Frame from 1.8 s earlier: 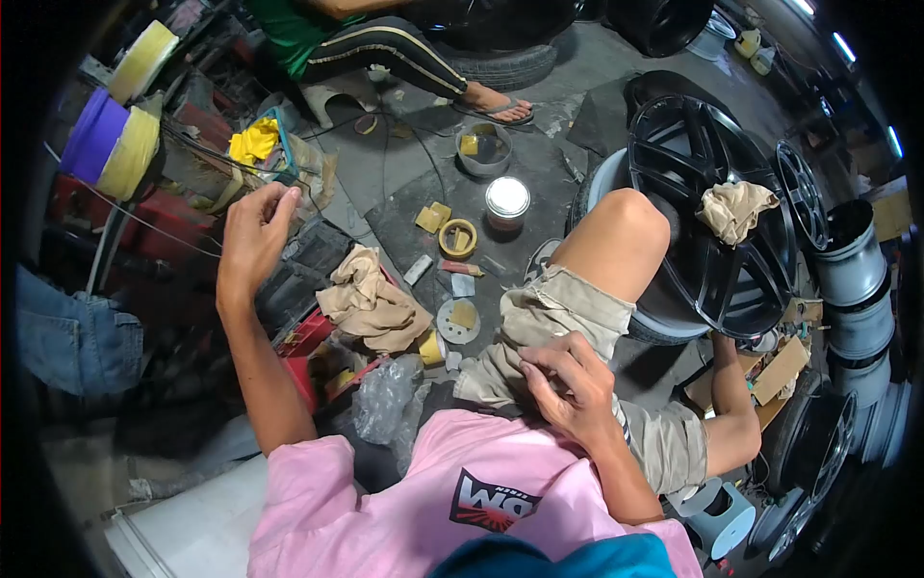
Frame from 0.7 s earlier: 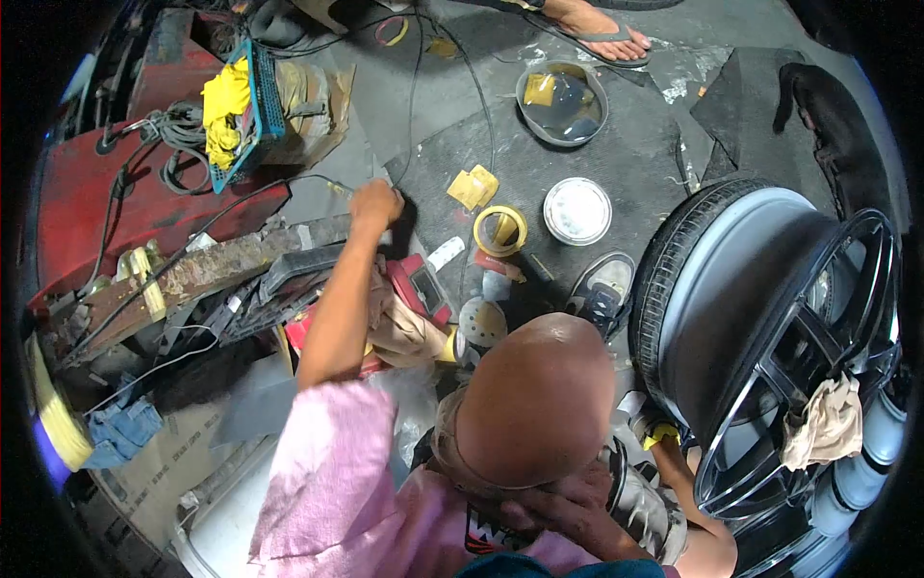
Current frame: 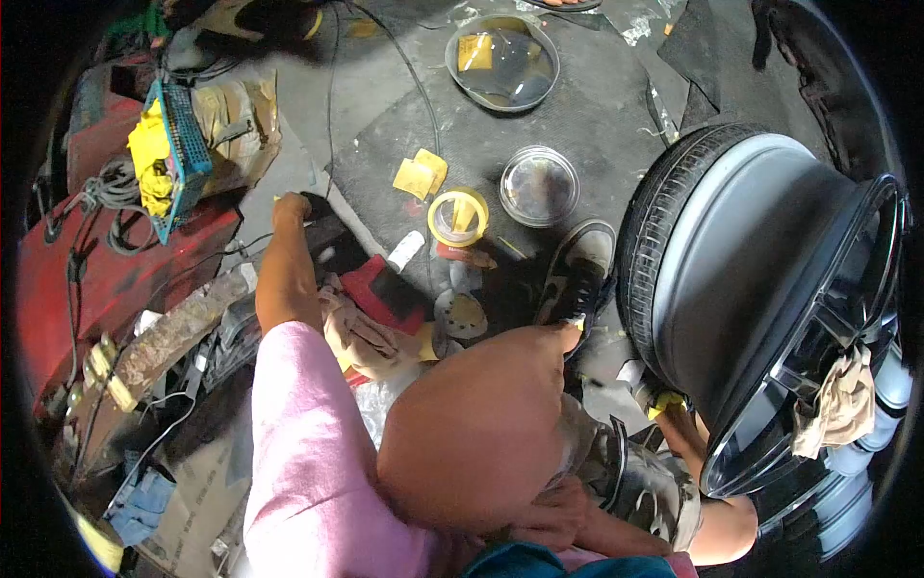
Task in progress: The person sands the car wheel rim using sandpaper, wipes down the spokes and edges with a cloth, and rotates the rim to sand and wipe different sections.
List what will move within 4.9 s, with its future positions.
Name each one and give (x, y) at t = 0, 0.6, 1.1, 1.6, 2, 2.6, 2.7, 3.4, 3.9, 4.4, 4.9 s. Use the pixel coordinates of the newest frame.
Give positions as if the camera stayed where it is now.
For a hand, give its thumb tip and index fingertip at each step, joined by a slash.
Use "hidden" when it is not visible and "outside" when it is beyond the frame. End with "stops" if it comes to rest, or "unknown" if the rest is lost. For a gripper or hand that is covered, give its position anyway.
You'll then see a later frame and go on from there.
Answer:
small beige cloth: (836, 400) (836, 400) (836, 400) (836, 400) (836, 400) (845, 402) (842, 413) (776, 453) (623, 573) (656, 536) (613, 440)
thin yellowish stick tool: (279, 198) (288, 188) (268, 175) hidden hidden hidden hidden hidden hidden hidden hidden
left hand: (300, 210)/(296, 207) (411, 245)/(417, 214) (330, 196)/(319, 187) (406, 276)/(393, 268) (560, 163)/(533, 135) (815, 416)/(834, 390) (815, 421)/(827, 406) (738, 476)/(753, 463) outside/(635, 552) (679, 572)/(696, 539) (685, 460)/(737, 435)
right hand: (505, 526)/(491, 526) (492, 528)/(487, 527) (472, 525)/(483, 525) (528, 547)/(541, 538) (558, 561)/(573, 558) (604, 525)/(610, 510) (612, 512)/(616, 496) (599, 478)/(600, 461) (594, 456)/(604, 417) (687, 486)/(678, 465) (611, 452)/(618, 427)

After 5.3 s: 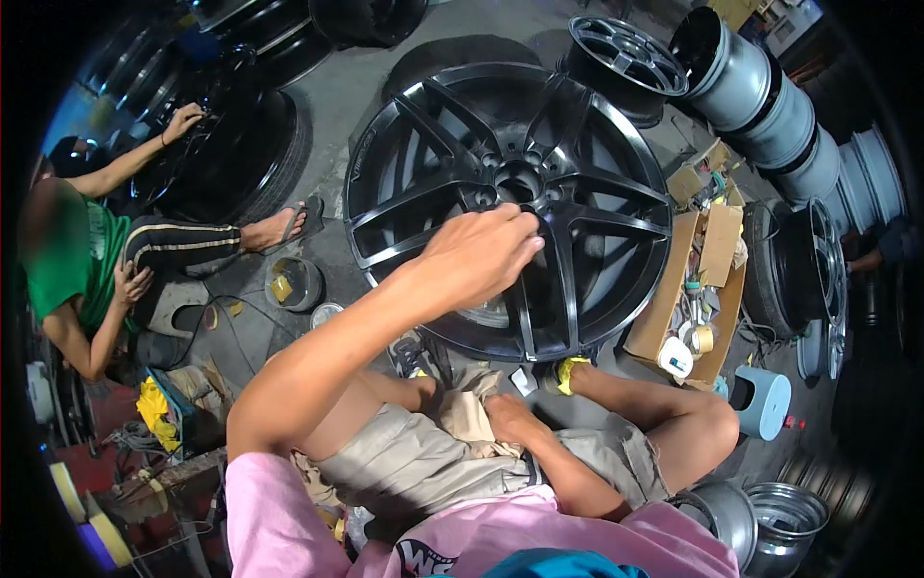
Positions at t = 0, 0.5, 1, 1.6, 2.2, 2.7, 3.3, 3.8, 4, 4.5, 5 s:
large tan rag: hidden (309, 481) (309, 481) (309, 481) (309, 481) (309, 481) (293, 484) (317, 513) (319, 508) (315, 518) (315, 518)
tan and white sandpaper piece: (524, 380) (524, 380) (520, 377) (518, 380) (501, 405) (276, 391) (338, 418) stops
left hand: (538, 245)/(516, 246) (557, 200)/(541, 221) (545, 200)/(521, 196) (444, 233)/(413, 233) (458, 434)/(455, 398) (258, 413)/(262, 422) (334, 482)/(306, 459) (321, 555)/(314, 550) (309, 538)/(296, 529) (410, 487)/(412, 486) (378, 466)/(386, 465)
right hand: (491, 415)/(489, 413) (483, 419)/(488, 414) (502, 398)/(508, 393) (518, 389)/(531, 368) (471, 436)/(469, 427) (434, 430)/(429, 419) (425, 412)/(422, 404) (487, 383)/(482, 368) (470, 388)/(463, 373) (468, 381)/(461, 353) (434, 376)/(431, 352)

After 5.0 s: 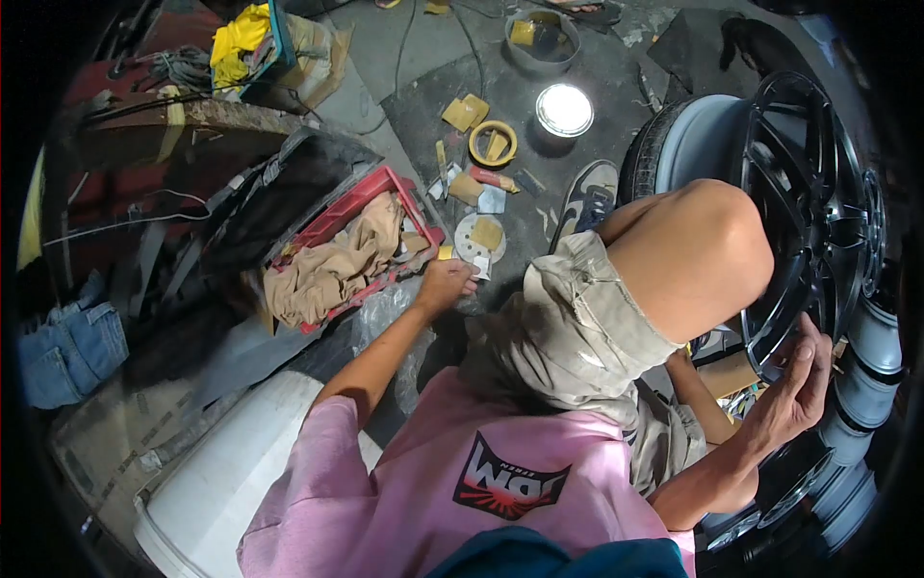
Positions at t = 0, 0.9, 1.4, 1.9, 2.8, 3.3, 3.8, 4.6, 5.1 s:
large tan rag: (335, 266) (335, 266) (317, 275) (312, 276) (309, 297) (309, 297) (309, 297) (309, 297) hidden
small white sandpaper scrap: (481, 267) (557, 399) (469, 292) (422, 235) (422, 235) (422, 235) (422, 235) hidden hidden
worn yellow sandpaper sheet: hidden hidden (409, 241) (420, 242) (446, 244) (493, 234) (503, 233) (436, 175) (520, 221)
small yellow sandpaper piece: hidden hidden hidden hidden (420, 267) (375, 243) (380, 259) hidden hidden
left hand: (469, 271)/(475, 275) (537, 387)/(542, 355) (384, 230)/(381, 225) (386, 236)/(383, 232) (410, 239)/(418, 240) (365, 234)/(364, 238) (376, 238)/(374, 248) (349, 189)/(376, 193) (515, 366)/(498, 320)
right hand: (805, 342)/(801, 315) (562, 384)/(584, 370) (482, 295)/(494, 259) (482, 295)/(495, 276) (451, 307)/(428, 268) (506, 245)/(512, 228) (501, 243)/(499, 234) (413, 227)/(438, 181) (637, 320)/(648, 284)

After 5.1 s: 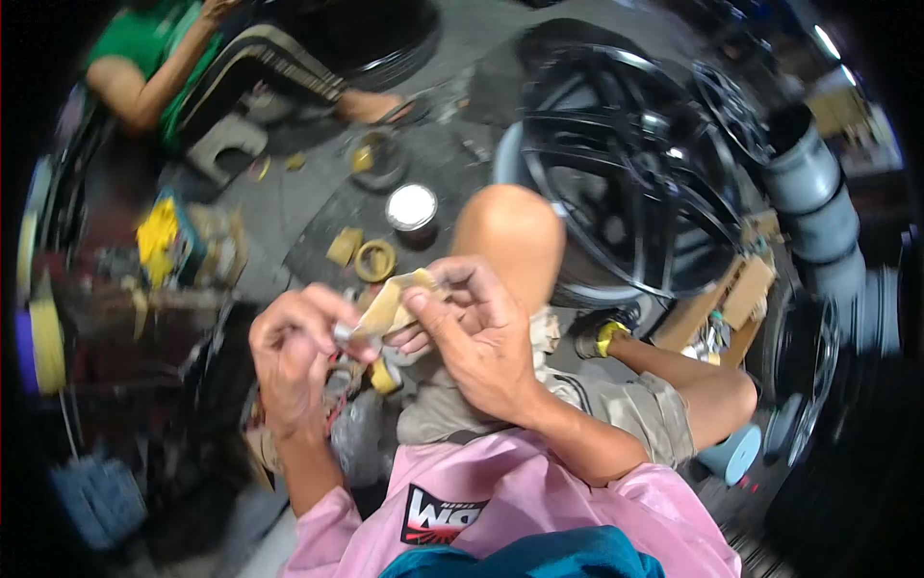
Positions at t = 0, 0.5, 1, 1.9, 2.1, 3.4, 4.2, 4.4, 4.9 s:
worn yellow sandpaper sheet: (393, 303) (549, 294) (780, 216) (726, 259) (725, 263) (730, 243) (732, 219) (702, 204) (706, 202)
left hand: (320, 341)/(327, 337) (636, 338)/(649, 322) (622, 62)/(616, 69) (553, 74)/(527, 86) (552, 73)/(523, 85) (566, 70)/(528, 77) (540, 83)/(496, 90) (522, 94)/(483, 113) (538, 77)/(497, 102)
right hand: (411, 302)/(416, 281) (649, 365)/(659, 352) (808, 216)/(808, 216) (747, 222)/(736, 229) (750, 221)/(738, 228) (747, 208)/(742, 215) (749, 200)/(748, 193) (722, 192)/(722, 189) (722, 188)/(720, 195)

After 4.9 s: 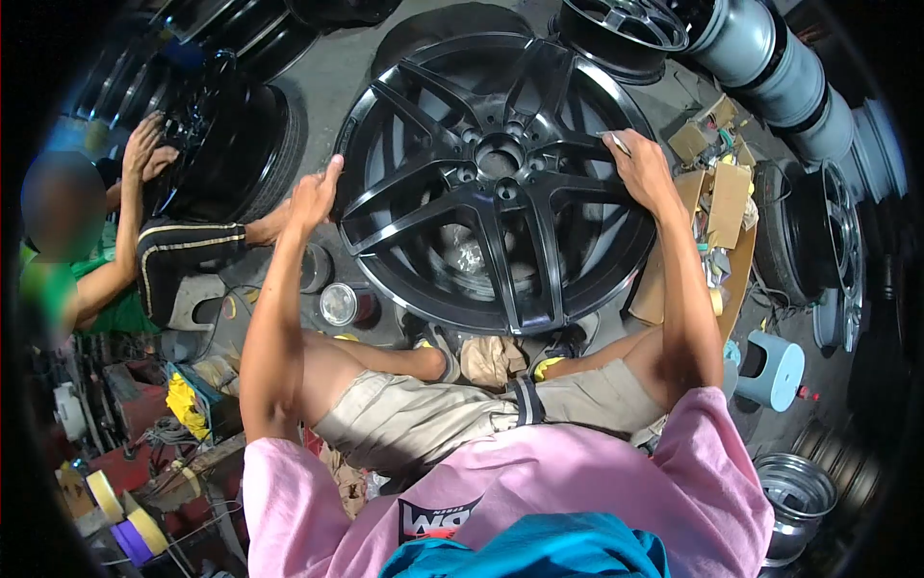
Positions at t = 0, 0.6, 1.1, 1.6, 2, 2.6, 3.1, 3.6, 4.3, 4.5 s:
black alloy wheel rim: (498, 171) (503, 178) (481, 147) (518, 186) (526, 205) stops
worn yellow sandpaper sheet: (619, 143) (664, 145) (670, 123) (647, 213) (595, 245) (540, 238) (531, 239) (570, 217) (577, 220) (541, 228)
left hand: (339, 158)/(332, 195) (365, 132)/(355, 154) (307, 115)/(293, 159) (410, 160)/(360, 193) (429, 148)/(356, 189) (426, 156)/(355, 196) (429, 152)/(361, 191) stops
right hand: (607, 138)/(612, 144) (663, 133)/(659, 158) (669, 112)/(670, 144) (645, 198)/(645, 197) (598, 249)/(599, 236) (519, 254)/(524, 260) (519, 247)/(513, 243) (579, 236)/(570, 219) (593, 242)/(556, 222) (523, 258)/(527, 233)

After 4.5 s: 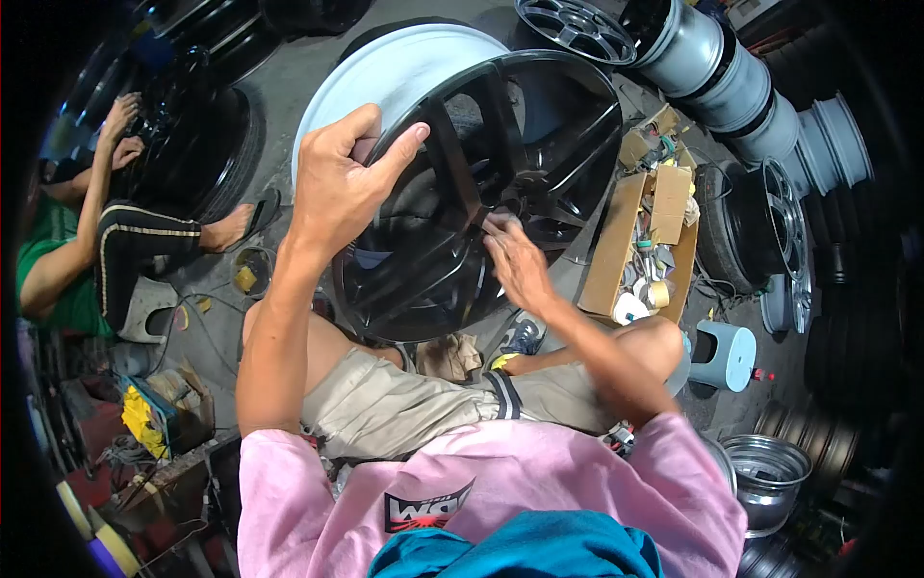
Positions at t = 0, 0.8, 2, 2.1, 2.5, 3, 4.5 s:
worn yellow sandpaper sheet: (500, 218) (497, 221) (560, 267) (580, 260) (573, 290) (570, 282) (540, 191)
left hand: (419, 132)/(355, 159) (417, 132)/(357, 157) (449, 206)/(437, 232) (532, 286)/(514, 283) (517, 266)/(498, 226) (510, 267)/(487, 251) (464, 113)/(443, 72)
right hand: (484, 246)/(486, 224) (495, 234)/(488, 222) (571, 267)/(551, 263) (581, 266)/(571, 261) (572, 281)/(572, 277) (567, 284)/(559, 281) (533, 215)/(541, 201)

